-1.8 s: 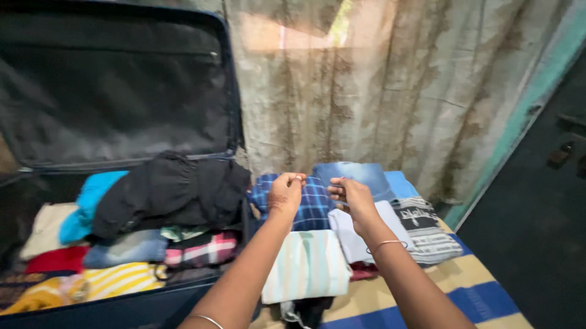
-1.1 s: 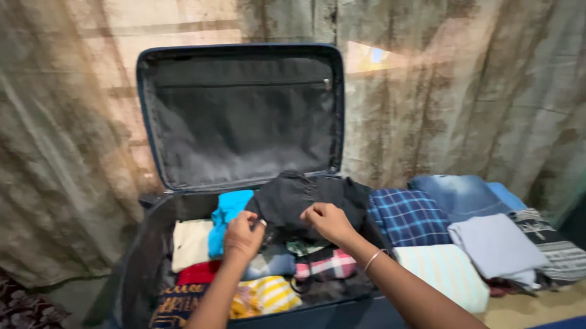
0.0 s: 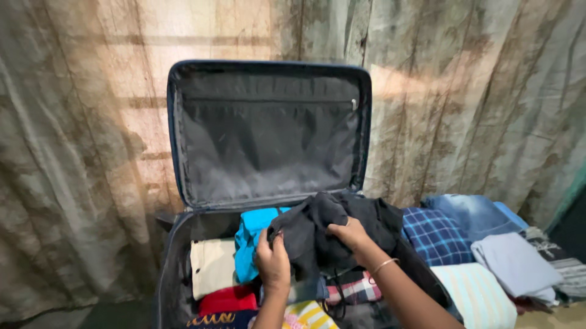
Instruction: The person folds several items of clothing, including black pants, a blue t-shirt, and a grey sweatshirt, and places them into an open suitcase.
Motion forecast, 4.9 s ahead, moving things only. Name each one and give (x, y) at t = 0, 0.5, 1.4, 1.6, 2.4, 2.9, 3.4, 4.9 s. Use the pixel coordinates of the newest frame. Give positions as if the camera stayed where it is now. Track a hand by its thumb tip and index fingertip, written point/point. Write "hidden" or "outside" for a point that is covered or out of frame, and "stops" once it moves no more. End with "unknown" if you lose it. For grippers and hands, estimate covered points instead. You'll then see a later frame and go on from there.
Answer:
black pants: (328, 228) (371, 195) (372, 169) (384, 188) (339, 187) (359, 221) (362, 228) (378, 248)
left hand: (279, 234)/(276, 230) (394, 214)/(336, 171) (319, 113)/(322, 128) (425, 160)/(383, 150) (281, 115)/(309, 107) (309, 200)/(272, 184) (347, 150)/(349, 140) (342, 192)/(332, 163)
right hand: (328, 229)/(328, 226) (364, 109)/(355, 101) (426, 132)/(422, 131) (437, 73)/(429, 87) (397, 216)/(386, 213) (409, 120)/(409, 119) (432, 141)/(411, 148) (445, 231)/(440, 210)

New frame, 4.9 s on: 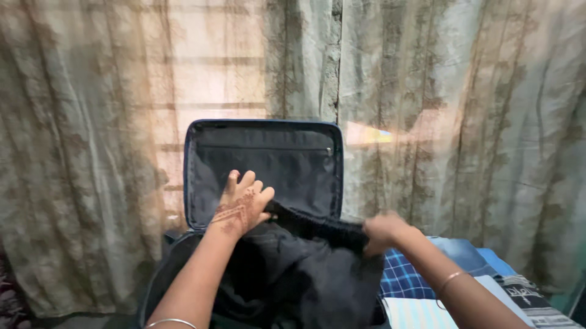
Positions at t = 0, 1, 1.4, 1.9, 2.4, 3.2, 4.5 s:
black pants: (307, 270) (328, 230) (321, 226) (326, 245) (337, 233) (328, 210) (273, 261)
left hand: (271, 218)/(266, 196) (298, 197)/(293, 170) (273, 183)/(269, 177) (317, 188)/(322, 179) (293, 178)/(290, 178) (302, 167)/(300, 170) (228, 201)/(233, 187)
right hand: (364, 262)/(368, 245) (402, 156)/(410, 150) (386, 168)/(377, 166) (344, 210)/(328, 201) (350, 162)/(348, 156) (343, 206)/(342, 207) (312, 273)/(310, 232)

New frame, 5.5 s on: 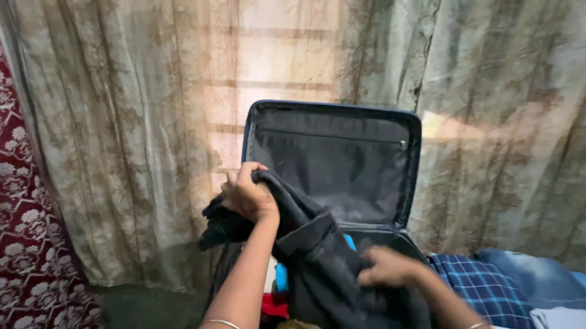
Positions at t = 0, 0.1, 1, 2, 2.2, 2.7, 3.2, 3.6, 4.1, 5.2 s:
black pants: (320, 260) (354, 229) (346, 304) (332, 284) (316, 278) (354, 218) (380, 269) (367, 271) (362, 250) (426, 266)
left hand: (259, 170)/(262, 167) (262, 164)/(266, 162) (280, 242)/(298, 238) (273, 197)/(280, 193) (282, 195)/(290, 195) (271, 210)/(286, 195) (357, 218)/(363, 184) (310, 199)/(320, 174) (299, 186)/(302, 166) (437, 230)/(420, 179)
right hand: (361, 282)/(358, 264) (392, 223)/(399, 210) (324, 284)/(312, 256) (346, 268)/(337, 254) (306, 300)/(323, 269) (392, 200)/(396, 193) (378, 221)/(382, 212) (407, 274)/(386, 220) (420, 251)/(398, 245) (457, 191)/(457, 182)

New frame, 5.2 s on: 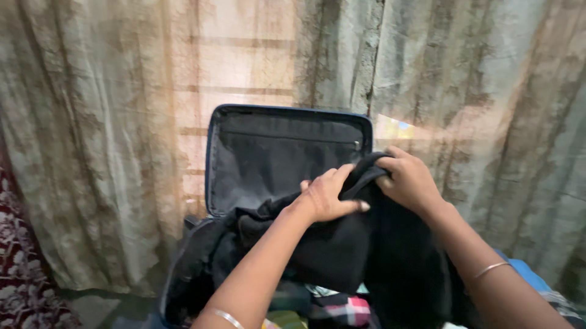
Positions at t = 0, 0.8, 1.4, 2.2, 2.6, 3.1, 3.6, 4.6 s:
black pants: (353, 242) (340, 204) (357, 256) (357, 270) (373, 272) (367, 272) (382, 262) (379, 270)
left hand: (361, 210)/(350, 166) (305, 178)/(293, 164) (374, 229)/(367, 217) (376, 197)/(382, 181) (418, 230)/(441, 205) (383, 230)/(389, 207) (363, 256)/(395, 230) (456, 251)/(444, 202)
right hand: (379, 176)/(379, 167) (423, 202)/(428, 207) (423, 206)/(427, 206) (434, 237)/(442, 231) (434, 208)/(438, 198) (449, 183)/(471, 199) (491, 166)/(497, 180) (528, 200)/(529, 178)

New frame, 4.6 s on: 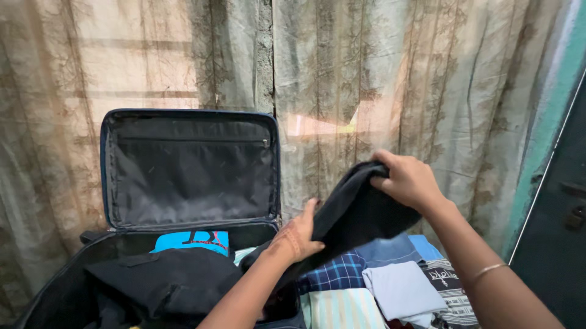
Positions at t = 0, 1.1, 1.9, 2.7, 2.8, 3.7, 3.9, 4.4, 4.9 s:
black pants: (252, 270) (266, 264) (259, 263) (232, 256) (234, 257) (247, 231) (253, 232) (247, 234) (219, 244)
left hand: (323, 241)/(315, 196) (304, 229)/(299, 213) (256, 195)/(266, 199) (243, 176)/(245, 182) (241, 180)/(247, 184) (263, 176)/(239, 141) (260, 201)/(243, 151) (243, 215)/(248, 204) (247, 170)/(250, 180)
right hand: (375, 187)/(376, 167) (386, 173)/(380, 160) (317, 186)/(319, 183) (270, 182)/(272, 195) (278, 184)/(274, 194) (312, 169)/(316, 171) (320, 156)/(320, 159) (295, 163)/(291, 171) (267, 217)/(286, 174)

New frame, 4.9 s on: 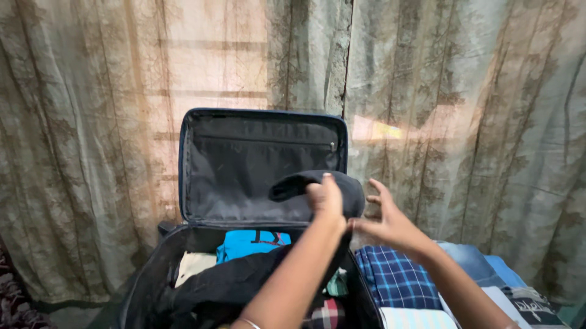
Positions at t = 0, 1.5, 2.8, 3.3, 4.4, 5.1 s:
black pants: (298, 247) (329, 216) (315, 214) (327, 219) (359, 194) (359, 203)
left hand: (329, 174)/(328, 184) (251, 187)/(273, 192) (288, 178)/(284, 163) (315, 164)/(307, 149) (333, 170)/(322, 167) (335, 241)/(328, 210)
right hand: (358, 226)/(372, 181) (352, 165)/(349, 161) (334, 199)/(342, 184) (337, 192)/(342, 184) (450, 167)/(433, 183) (405, 153)/(399, 151)

